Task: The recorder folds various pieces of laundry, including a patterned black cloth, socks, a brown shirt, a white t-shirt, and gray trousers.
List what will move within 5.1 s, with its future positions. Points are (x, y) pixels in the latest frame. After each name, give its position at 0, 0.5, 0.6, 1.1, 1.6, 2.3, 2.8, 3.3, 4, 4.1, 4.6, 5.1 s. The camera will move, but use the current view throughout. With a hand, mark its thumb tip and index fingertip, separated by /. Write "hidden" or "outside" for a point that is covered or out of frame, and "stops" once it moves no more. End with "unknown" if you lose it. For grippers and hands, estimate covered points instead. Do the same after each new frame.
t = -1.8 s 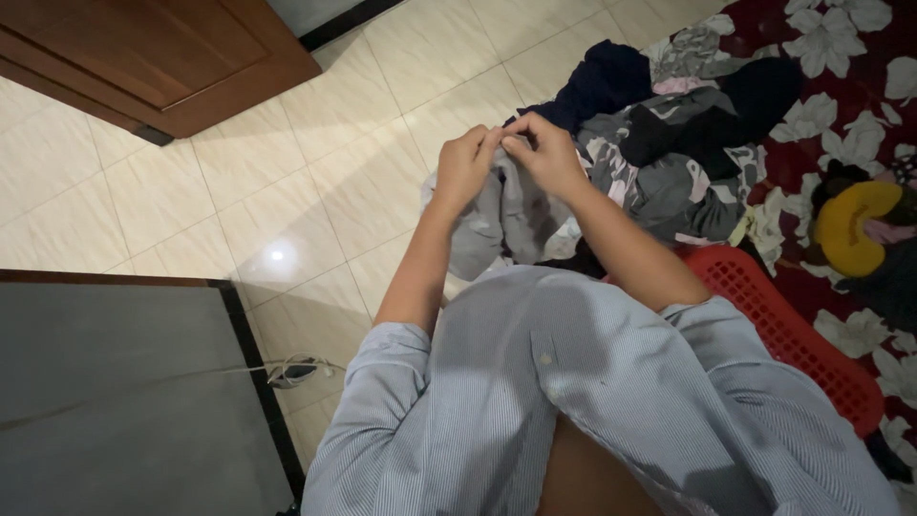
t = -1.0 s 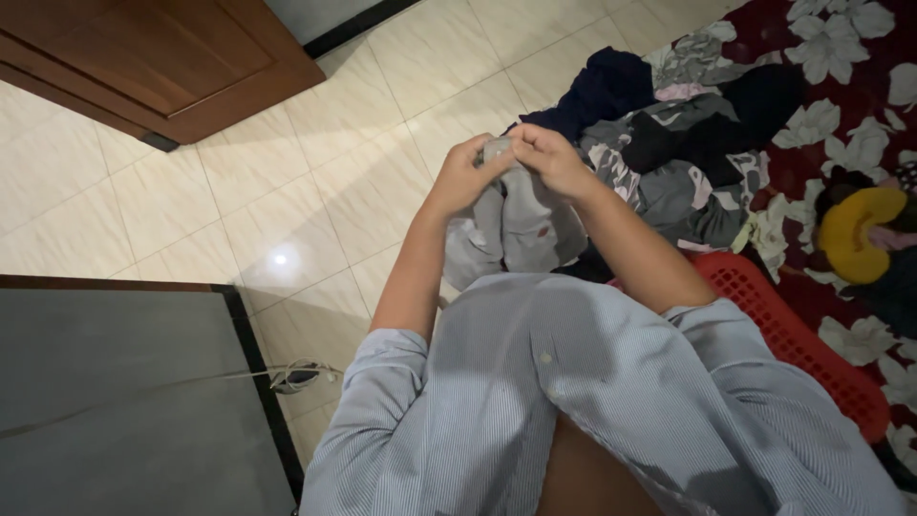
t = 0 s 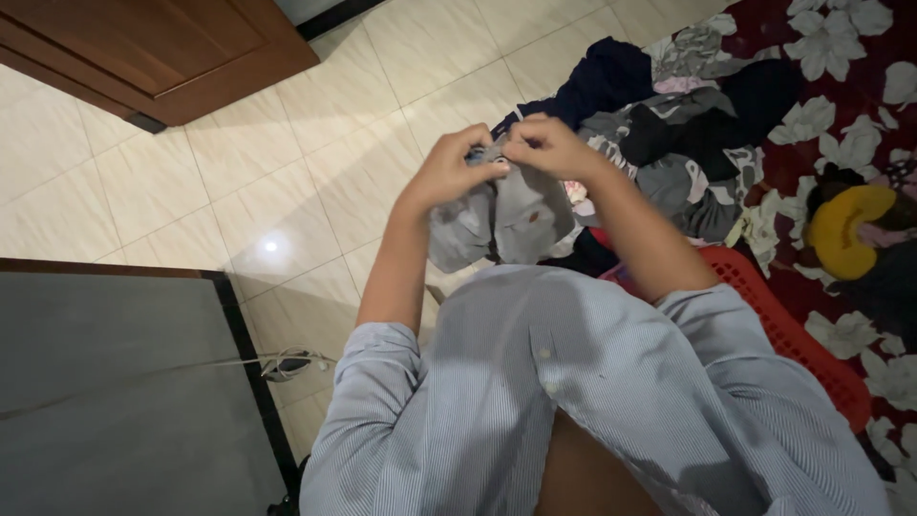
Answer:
gray trousers: (499, 212) (494, 212) (505, 212) (511, 196) (514, 183) (458, 158) (444, 131) (459, 187) (471, 179) (472, 187) (480, 176) (445, 187)
left hand: (505, 169)/(485, 155) (455, 170)/(452, 186) (452, 214)/(453, 209) (430, 236)/(424, 222) (438, 221)/(435, 220) (336, 141)/(335, 137) (310, 119)/(301, 118) (322, 169)/(315, 167) (430, 163)/(418, 165) (445, 154)/(434, 157) (466, 165)/(466, 131) (439, 138)/(435, 117)
right hand: (506, 154)/(522, 156) (508, 168)/(516, 173) (500, 181)/(508, 179) (562, 167)/(554, 151) (577, 116)/(577, 113) (534, 125)/(546, 109) (511, 71)/(534, 58) (560, 135)/(557, 125) (480, 144)/(501, 136) (466, 150)/(486, 139) (478, 157)/(482, 152) (480, 194)/(491, 160)

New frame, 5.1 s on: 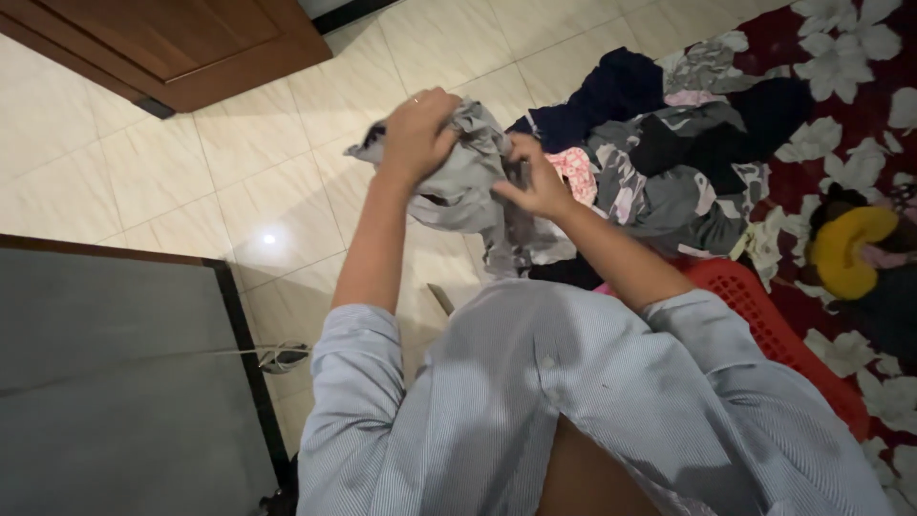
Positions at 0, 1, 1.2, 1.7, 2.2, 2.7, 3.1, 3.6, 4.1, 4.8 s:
gray trousers: (461, 179) (382, 143) (386, 135) (350, 131) (354, 156) (345, 154) (370, 128) (433, 153) (612, 143) (811, 269)
left hand: (458, 130)/(455, 107) (366, 68)/(357, 39) (316, 59)/(308, 16) (204, 28)/outside (146, 103)/(160, 104) (141, 81)/(145, 76) (153, 58)/(160, 51) (251, 56)/(256, 53) outside (762, 95)/(758, 88)
right hand: (496, 188)/(510, 153) (450, 199)/(447, 176) (487, 214)/(499, 206) (508, 192)/(513, 181) (513, 187)/(523, 184) (558, 216)/(558, 214) (555, 179)/(566, 176) (628, 204)/(629, 192) (770, 252)/(780, 243) outside

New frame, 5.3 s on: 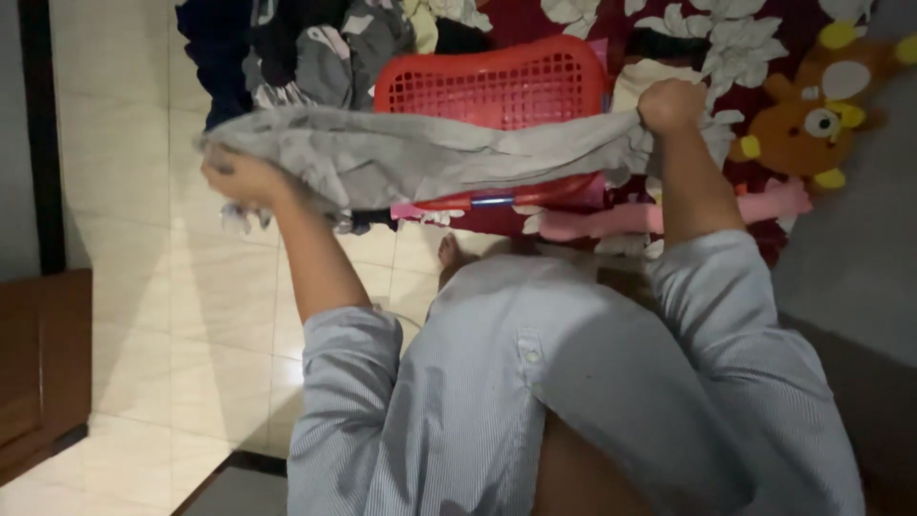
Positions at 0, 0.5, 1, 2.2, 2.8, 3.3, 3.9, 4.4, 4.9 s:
gray trousers: (437, 155) (434, 133) (416, 142) (461, 114) (467, 112) (485, 101) (497, 92) (483, 95) (491, 97)
left hand: (217, 142)/(218, 141) (254, 132)/(255, 149) (215, 151)/(221, 164) (401, 134)/(390, 106) (404, 71)/(400, 66) (515, 132)/(507, 101) (475, 136)/(481, 98) (560, 111)/(528, 66) (567, 126)/(524, 77)
right hand: (657, 93)/(659, 106) (516, 133)/(511, 113) (516, 155)/(523, 149) (479, 150)/(485, 111) (520, 171)/(505, 148) (532, 145)/(529, 132) (619, 104)/(610, 104) (609, 125)/(616, 124) (634, 55)/(633, 54)

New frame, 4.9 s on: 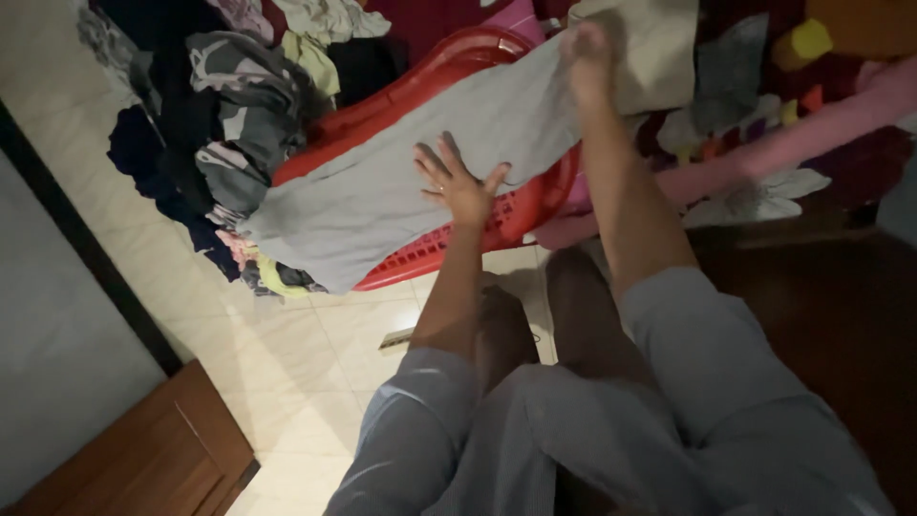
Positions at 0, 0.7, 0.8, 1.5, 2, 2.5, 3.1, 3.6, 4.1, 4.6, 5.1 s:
gray trousers: (415, 165) (404, 181) (400, 184) (427, 176) (362, 204) (356, 215) (344, 223) (354, 202) (379, 195) (366, 211) (365, 209)
left hand: (510, 169)/(437, 138) (504, 176)/(449, 138) (503, 178)/(448, 139) (463, 197)/(436, 172) (466, 222)/(458, 192) (437, 241)/(435, 232) (348, 272)/(365, 289) (316, 255)/(317, 238) (365, 250)/(368, 237) (364, 166)/(359, 173) (360, 172)/(357, 174)
right hand: (572, 34)/(571, 32) (489, 121)/(492, 89) (523, 115)/(537, 92) (531, 139)/(534, 128) (392, 240)/(385, 221) (390, 199)/(396, 193) (401, 193)/(405, 179) (423, 179)/(428, 153) (509, 157)/(514, 124) (492, 179)/(494, 138) (489, 170)/(495, 124)

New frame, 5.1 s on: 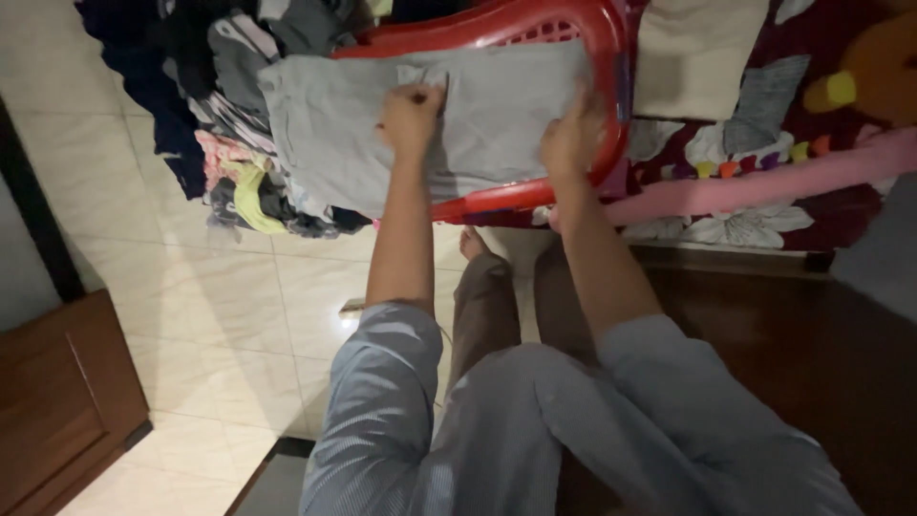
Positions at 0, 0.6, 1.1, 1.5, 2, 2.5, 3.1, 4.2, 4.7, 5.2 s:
gray trousers: (427, 126) (434, 131) (439, 130) (439, 134) (445, 136) (468, 129) (473, 121) (452, 112) stops
left hand: (437, 83)/(428, 89) (487, 114)/(482, 86) (485, 149)/(444, 109) (483, 152)/(449, 109) (461, 222)/(442, 171) (420, 195)/(426, 184) (405, 182)/(410, 166) (458, 166)/(457, 134) stops
right hand: (561, 121)/(588, 71) (552, 127)/(577, 78) (551, 74)/(555, 43) (520, 114)/(541, 68) (484, 187)/(472, 157) (451, 212)/(445, 188) (461, 181)/(465, 170) (534, 159)/(538, 165) (529, 137)/(534, 146) (508, 145)/(511, 141)

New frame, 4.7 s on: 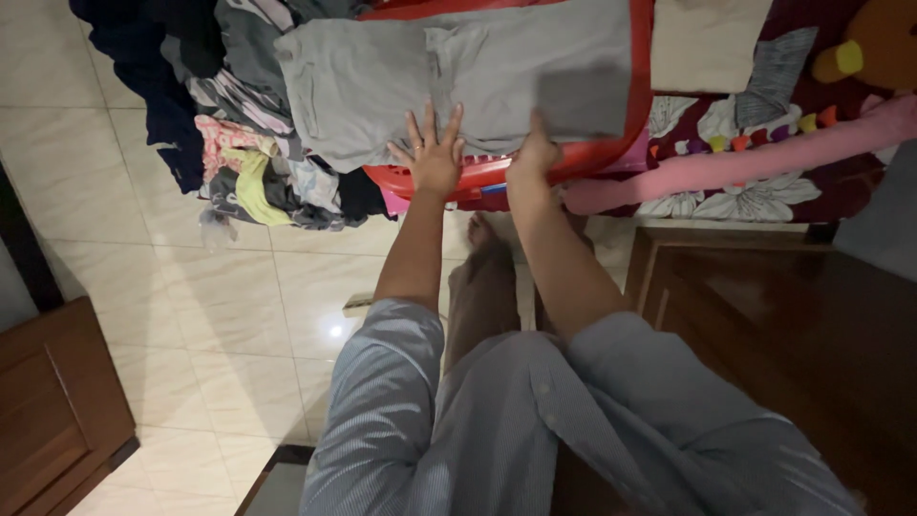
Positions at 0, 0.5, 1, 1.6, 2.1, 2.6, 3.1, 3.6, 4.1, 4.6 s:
gray trousers: (456, 83) (454, 81) (503, 73) (454, 91) (448, 94) (451, 111) (452, 123) (462, 109) (461, 108) (489, 101)
left hand: (462, 141)/(460, 108) (460, 140)/(461, 109) (525, 127)/(511, 102) (532, 165)/(530, 143) (436, 95)/(421, 65) (504, 130)/(436, 105) (521, 164)/(444, 129) (496, 163)/(461, 131) (473, 145)/(413, 178) (461, 115)/(445, 107)
right hand: (536, 109)/(540, 120) (516, 118)/(518, 115) (507, 130)/(515, 114) (442, 162)/(446, 145) (459, 127)/(461, 101) (524, 70)/(542, 51) (544, 33)/(545, 65) (429, 132)/(415, 105) (471, 80)/(504, 20) (523, 90)/(555, 69)

